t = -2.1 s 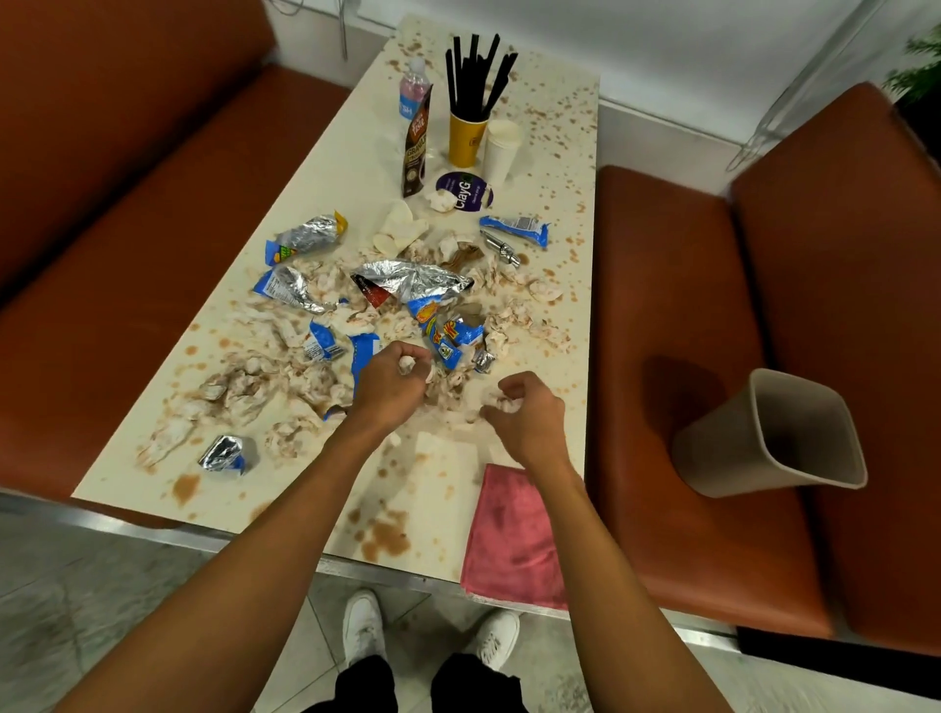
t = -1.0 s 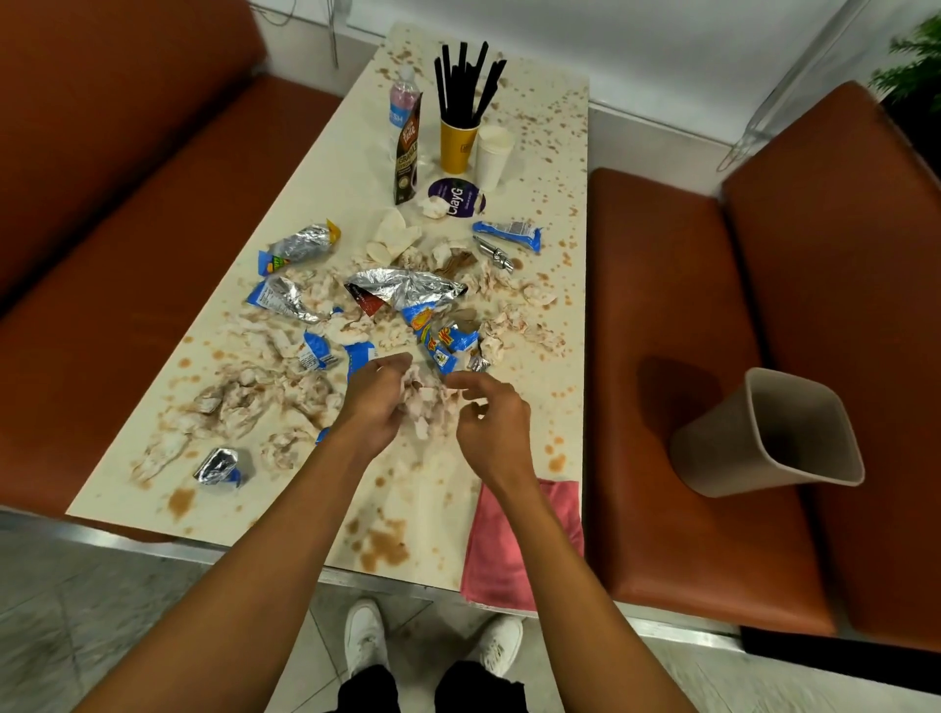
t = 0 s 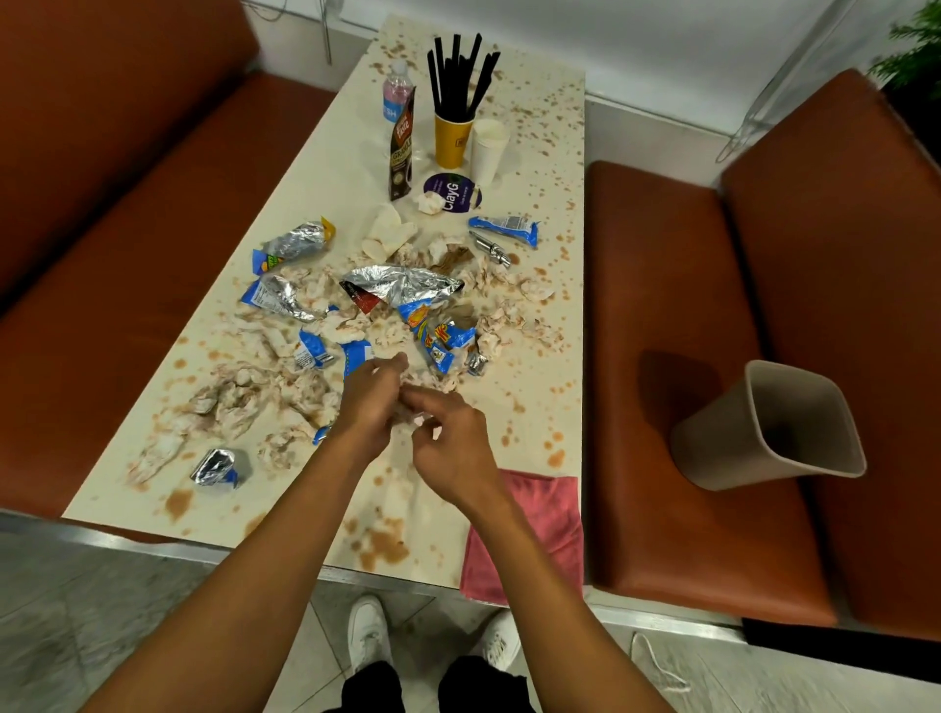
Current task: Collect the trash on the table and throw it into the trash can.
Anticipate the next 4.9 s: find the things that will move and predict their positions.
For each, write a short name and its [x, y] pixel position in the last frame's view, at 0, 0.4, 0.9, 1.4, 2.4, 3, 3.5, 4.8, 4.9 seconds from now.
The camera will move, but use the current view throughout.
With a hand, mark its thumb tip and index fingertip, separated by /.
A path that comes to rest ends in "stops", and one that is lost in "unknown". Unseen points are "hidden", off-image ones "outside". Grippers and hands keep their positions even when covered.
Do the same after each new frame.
crumpled white tissue bunch: [407, 400] [373, 390] [371, 388] [375, 393] [360, 395] [499, 359] [694, 376] [791, 438] [797, 434]
small stained tissue wad: hidden [429, 394] [424, 402] [458, 405] [448, 431] [579, 381] [766, 388] [833, 448] [827, 444]
left hand: [402, 356]/[407, 372] [381, 357]/[382, 375] [383, 353]/[385, 368] [384, 358]/[385, 372] [368, 361]/[373, 371] [511, 379]/[516, 359] [712, 369]/[714, 362] [799, 445]/[787, 430] [797, 434]/[794, 426]
right hand: [433, 432]/[392, 395] [458, 429]/[434, 409] [415, 413]/[432, 393] [460, 408]/[469, 398] [447, 443]/[431, 427] [573, 394]/[558, 376] [747, 400]/[737, 379] [833, 448]/[826, 435] [832, 445]/[824, 430]

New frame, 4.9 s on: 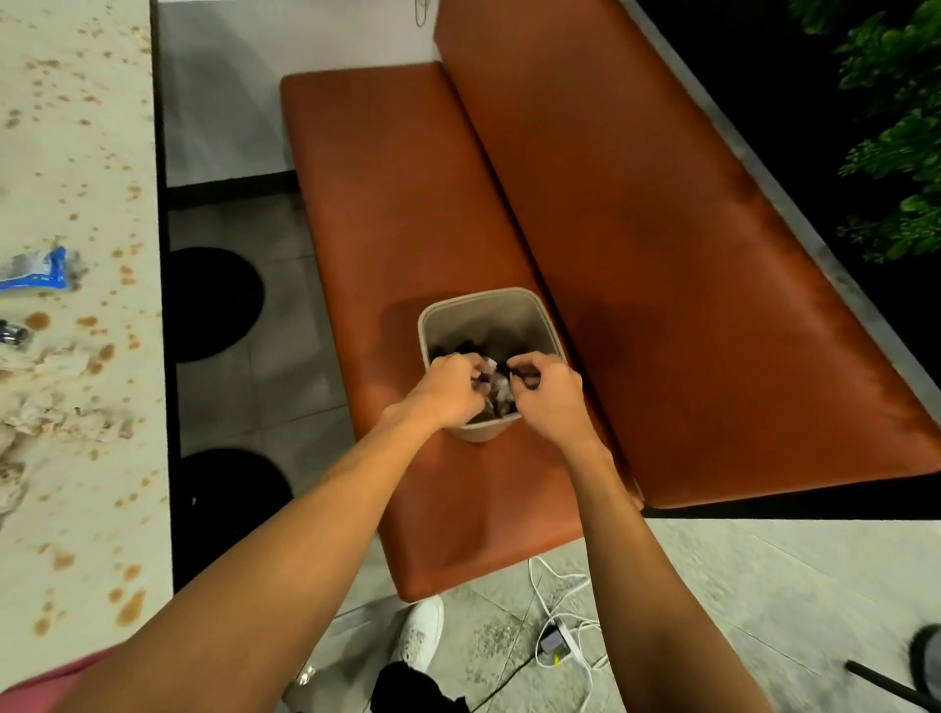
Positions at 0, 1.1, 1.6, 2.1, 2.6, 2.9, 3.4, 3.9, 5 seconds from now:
left hand: [482, 386]/[486, 371] outside outside outside outside outside outside outside outside
right hand: [516, 384]/[510, 367] [85, 455]/[63, 442] outside outside outside outside outside outside outside

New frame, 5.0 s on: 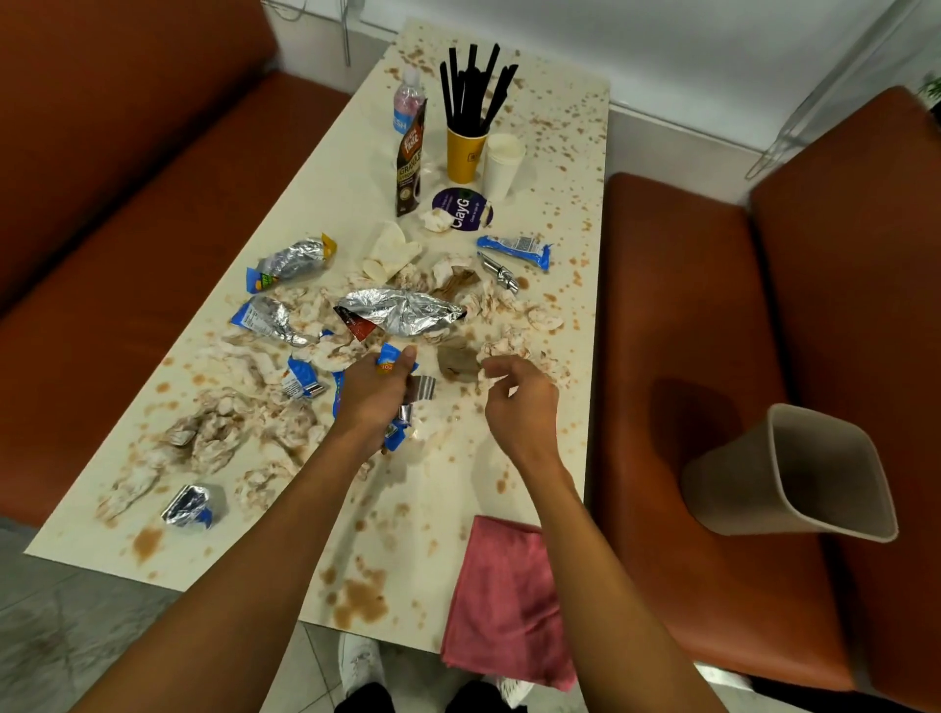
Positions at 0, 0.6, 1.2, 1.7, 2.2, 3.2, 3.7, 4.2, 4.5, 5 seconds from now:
blue and orange snack wrapper: [394, 379] [399, 378] [394, 380] [383, 382] [437, 379] [760, 437] [787, 426] [785, 483] stops
torn blue foil wrapper piece: [421, 388] [422, 389] [417, 390] [407, 391] [455, 403] [767, 474] [802, 458] hidden hidden hidden
brown soaked tissue wad: [459, 360] [459, 360] [457, 359] [447, 370] [502, 403] [829, 471] [844, 494] hidden hidden hidden
left hand: [411, 345]/[408, 364] [414, 346]/[414, 366] [412, 347]/[410, 369] [397, 350]/[383, 361] [464, 362]/[444, 368] [824, 445]/[799, 446] [844, 422]/[821, 418] [848, 477]/[818, 445] [834, 437]/[833, 432] [706, 377]/[719, 374]
right hand: [506, 391]/[485, 368] [483, 400]/[488, 369] [473, 364]/[471, 338] [437, 385]/[443, 365] [492, 416]/[491, 392] [831, 480]/[834, 456] [853, 507]/[853, 487] [901, 518]/[900, 497] [880, 486]/[877, 465] [754, 408]/[752, 387]

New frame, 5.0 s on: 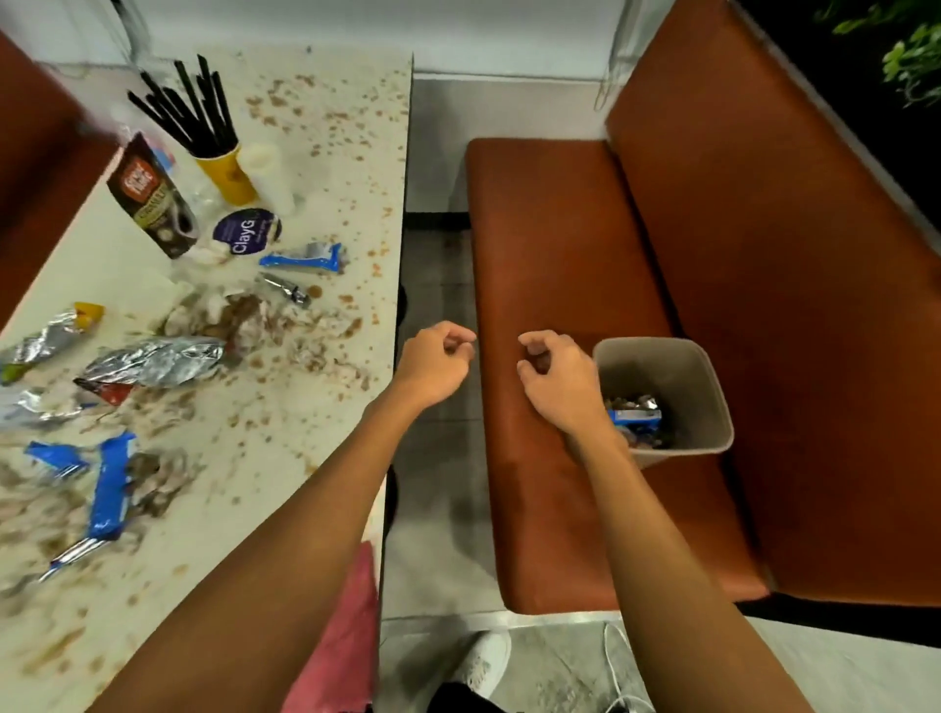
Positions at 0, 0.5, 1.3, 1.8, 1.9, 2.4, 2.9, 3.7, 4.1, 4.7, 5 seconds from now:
bunch of white tissue scraps: hidden [325, 374] [262, 372] [223, 390] [223, 385] [215, 379] [232, 383] [227, 384] [225, 376] [194, 382] [182, 385]
left hand: [469, 344]/[477, 338] [299, 362]/[305, 355] [250, 370]/[262, 371] [216, 374]/[237, 371] [213, 375]/[236, 371] [220, 383]/[234, 372] [227, 352]/[252, 362] [222, 372]/[241, 366] [221, 348]/[239, 364] [193, 356]/[222, 371] [181, 359]/[207, 375]
right hand: [522, 362]/[520, 339] [353, 374]/[352, 348] [290, 379]/[290, 375] [264, 402]/[234, 388] [279, 382]/[254, 373] [309, 382]/[287, 370] [243, 384]/[229, 375] [325, 342]/[323, 327] [245, 372]/[244, 360] [257, 358]/[233, 345] [279, 330]/[275, 297]

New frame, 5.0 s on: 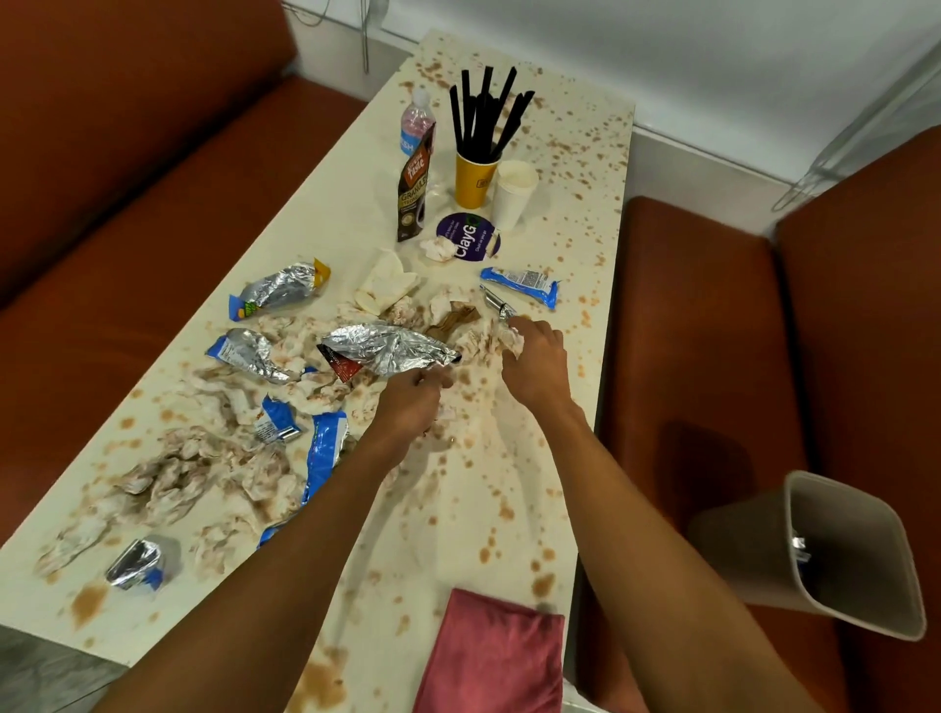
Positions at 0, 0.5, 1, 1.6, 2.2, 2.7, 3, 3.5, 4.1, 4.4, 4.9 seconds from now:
bunch of white tissue scraps: [440, 391] [435, 390] [431, 388] [475, 414] [672, 473] [796, 511] [825, 507] [806, 566] [806, 566] [806, 566] hidden
stained white tissue clump: [507, 340] [503, 339] [470, 351] [532, 377] [755, 484] [835, 559] hidden hidden hidden hidden hidden
left hand: [436, 361]/[453, 384] [426, 362]/[441, 384] [422, 364]/[439, 382] [489, 377]/[485, 396] [730, 478]/[713, 472] [842, 530]/[840, 511] [872, 530]/[858, 508] [845, 545]/[846, 544] [708, 468]/[725, 470] [563, 441]/[573, 438] [360, 432]/[371, 425]
right hand: [510, 356]/[513, 321] [517, 355]/[512, 333] [458, 358]/[461, 340] [517, 385]/[520, 379] [747, 492]/[749, 490] [853, 571]/[842, 547] [887, 599]/[872, 577] [902, 593]/[886, 575] [754, 489]/[739, 475] [605, 454]/[591, 440] [400, 476]/[398, 442]

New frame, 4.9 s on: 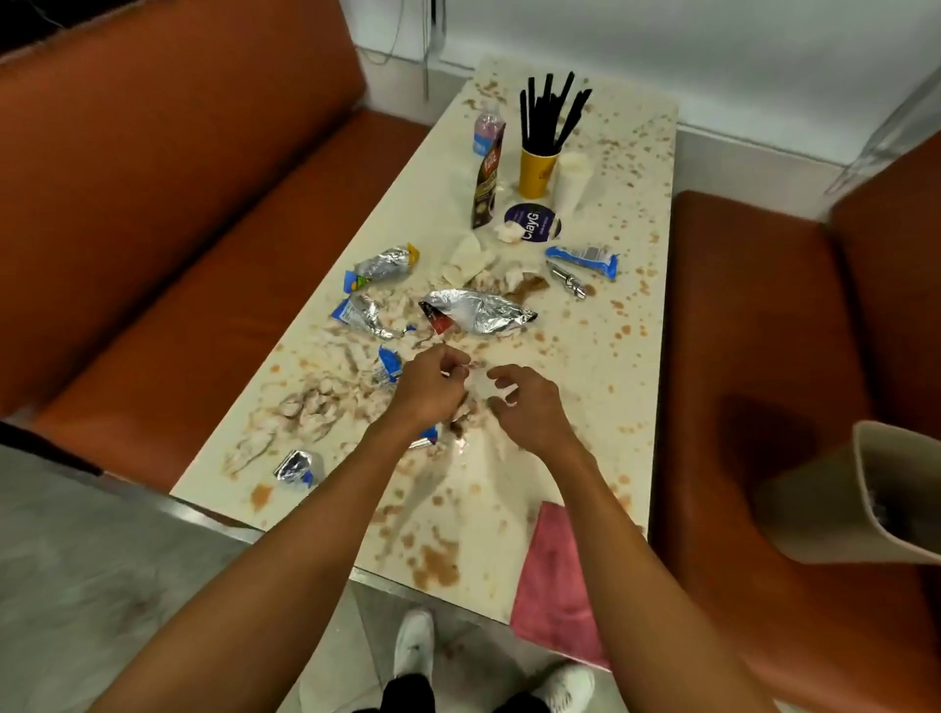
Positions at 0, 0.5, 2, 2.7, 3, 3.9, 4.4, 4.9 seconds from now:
brown and white soiled tissue: [463, 415] [455, 408] [461, 425] [402, 395] [396, 406] [376, 397] [376, 399] [364, 401]
long blue wrapper: [428, 435] [428, 435] [428, 435] [428, 435] [428, 435] [423, 417] [452, 412] [443, 417]
left hand: [459, 367]/[468, 362] [417, 376]/[423, 371] [410, 383]/[417, 385] [411, 370]/[418, 384] [397, 355]/[416, 379] [387, 357]/[390, 377] [388, 357]/[393, 377] [376, 358]/[379, 379]
right hand: [493, 404]/[489, 378] [437, 416]/[434, 403] [470, 432]/[463, 412] [400, 400]/[396, 391] [421, 410]/[405, 388] [410, 428]/[425, 430] [453, 403]/[461, 405] [417, 417]/[420, 411]

